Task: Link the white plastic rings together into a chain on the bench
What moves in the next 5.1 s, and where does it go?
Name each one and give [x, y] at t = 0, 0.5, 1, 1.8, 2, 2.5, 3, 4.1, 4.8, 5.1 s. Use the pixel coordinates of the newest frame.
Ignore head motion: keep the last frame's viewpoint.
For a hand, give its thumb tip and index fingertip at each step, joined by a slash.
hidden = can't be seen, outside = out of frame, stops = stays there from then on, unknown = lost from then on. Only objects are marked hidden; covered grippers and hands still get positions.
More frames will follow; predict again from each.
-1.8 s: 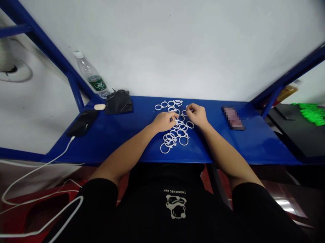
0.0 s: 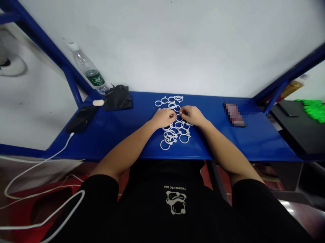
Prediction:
left hand: [175, 117]/[175, 118] [174, 109]/[175, 106] [172, 112]/[175, 112] [169, 110]/[175, 110] [170, 112]/[176, 112] [164, 106]/[167, 102] [166, 108]/[167, 109] [170, 109]/[173, 108] [167, 108]/[173, 109] [166, 108]/[172, 110]
right hand: [182, 114]/[180, 114] [185, 108]/[181, 108] [184, 110]/[181, 111] [185, 112]/[178, 112] [183, 115]/[177, 117] [181, 112]/[176, 109] [181, 114]/[181, 113] [185, 111]/[180, 112] [180, 115]/[177, 116] [179, 111]/[177, 111]

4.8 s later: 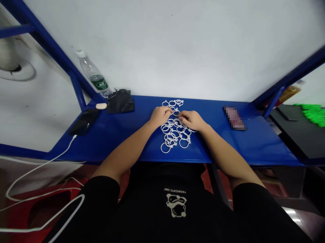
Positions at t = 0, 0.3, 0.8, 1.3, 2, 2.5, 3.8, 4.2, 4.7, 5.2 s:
small bunch of white plastic rings: [179, 103] [179, 103] [179, 103] [179, 103] [179, 103] [179, 103] [179, 103] [178, 102] [186, 110] [187, 110]
white plastic ring: [176, 113] [176, 113] [181, 116] [185, 115] [185, 114] [183, 113] hidden hidden hidden hidden
left hand: [168, 111]/[173, 113] [167, 112]/[172, 114] [170, 114]/[176, 112] [175, 113]/[175, 111] [171, 117]/[174, 118] [171, 114]/[174, 112] [172, 118]/[177, 117] [172, 114]/[175, 113] [171, 114]/[169, 111] [167, 111]/[167, 106]
right hand: [180, 118]/[178, 119] [179, 114]/[178, 114] [182, 115]/[181, 108] [186, 114]/[184, 111] [186, 110]/[181, 109] [184, 112]/[182, 112] [184, 112]/[180, 112] [179, 108]/[175, 102] [187, 113]/[186, 113] [186, 111]/[189, 113]

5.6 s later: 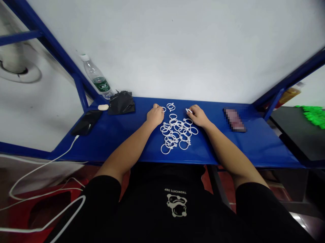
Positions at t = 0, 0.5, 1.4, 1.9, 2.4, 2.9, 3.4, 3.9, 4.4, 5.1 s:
left hand: [163, 113]/[164, 112] [170, 108]/[168, 108] [170, 109]/[174, 107] [169, 111]/[174, 111] [170, 113]/[175, 113] [171, 113]/[176, 113] [172, 114]/[176, 114] [171, 116]/[175, 118] [170, 116]/[175, 118] [171, 114]/[174, 112]
right hand: [186, 112]/[189, 114] [190, 107]/[192, 111] [185, 112]/[187, 113] [184, 114]/[186, 114] [187, 113]/[185, 111] [188, 113]/[184, 111] [188, 113]/[184, 111] [189, 115]/[184, 113] [189, 115]/[184, 113] [188, 117]/[182, 115]

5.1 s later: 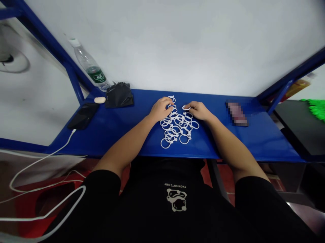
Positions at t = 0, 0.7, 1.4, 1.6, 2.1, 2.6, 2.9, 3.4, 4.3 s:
white plastic ring: [172, 100] [167, 103] [165, 101] [164, 99] [166, 99] [168, 102] [168, 104] stops
small bunch of white plastic rings: [186, 107] [187, 108] [193, 98] [193, 97] [192, 103] [190, 103] [189, 103] [189, 103] hidden
left hand: [171, 107]/[174, 105] [169, 105]/[169, 101] [164, 102]/[167, 101] [164, 102]/[168, 94] [168, 101]/[171, 96] [169, 100]/[173, 98] [169, 102]/[173, 100] [169, 102]/[173, 102] [165, 104]/[172, 107]
right hand: [189, 110]/[183, 109] [187, 111]/[183, 111] [189, 104]/[188, 100] [190, 101]/[189, 100] [195, 101]/[192, 104] [192, 102]/[192, 105] [191, 101]/[189, 104] [193, 103]/[189, 99] [192, 104]/[188, 101]

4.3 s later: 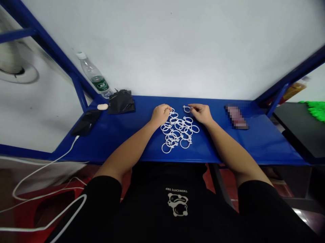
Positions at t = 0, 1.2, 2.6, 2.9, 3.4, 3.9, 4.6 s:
left hand: [165, 110]/[172, 112] [169, 113]/[172, 112] [175, 113]/[177, 108] [178, 115]/[179, 110] [180, 115]/[183, 113] [179, 115]/[183, 114] [179, 119]/[180, 116]
right hand: [191, 108]/[187, 106] [194, 109]/[190, 112] [181, 115]/[178, 112] [181, 115]/[178, 115] [182, 116]/[181, 117] [183, 116]/[181, 117] [186, 114]/[181, 111]

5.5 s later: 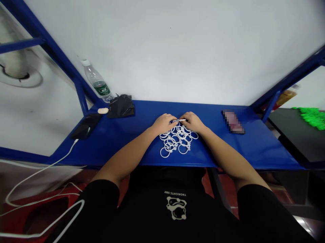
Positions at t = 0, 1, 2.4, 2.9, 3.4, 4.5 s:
white plastic ring: [182, 120] [182, 118] [181, 111] [182, 113] [180, 107] [180, 107]
right hand: [180, 120]/[179, 122] [179, 116]/[178, 117] [180, 115]/[177, 113] [184, 116]/[181, 114] [192, 119]/[187, 118] [179, 122]/[175, 119]

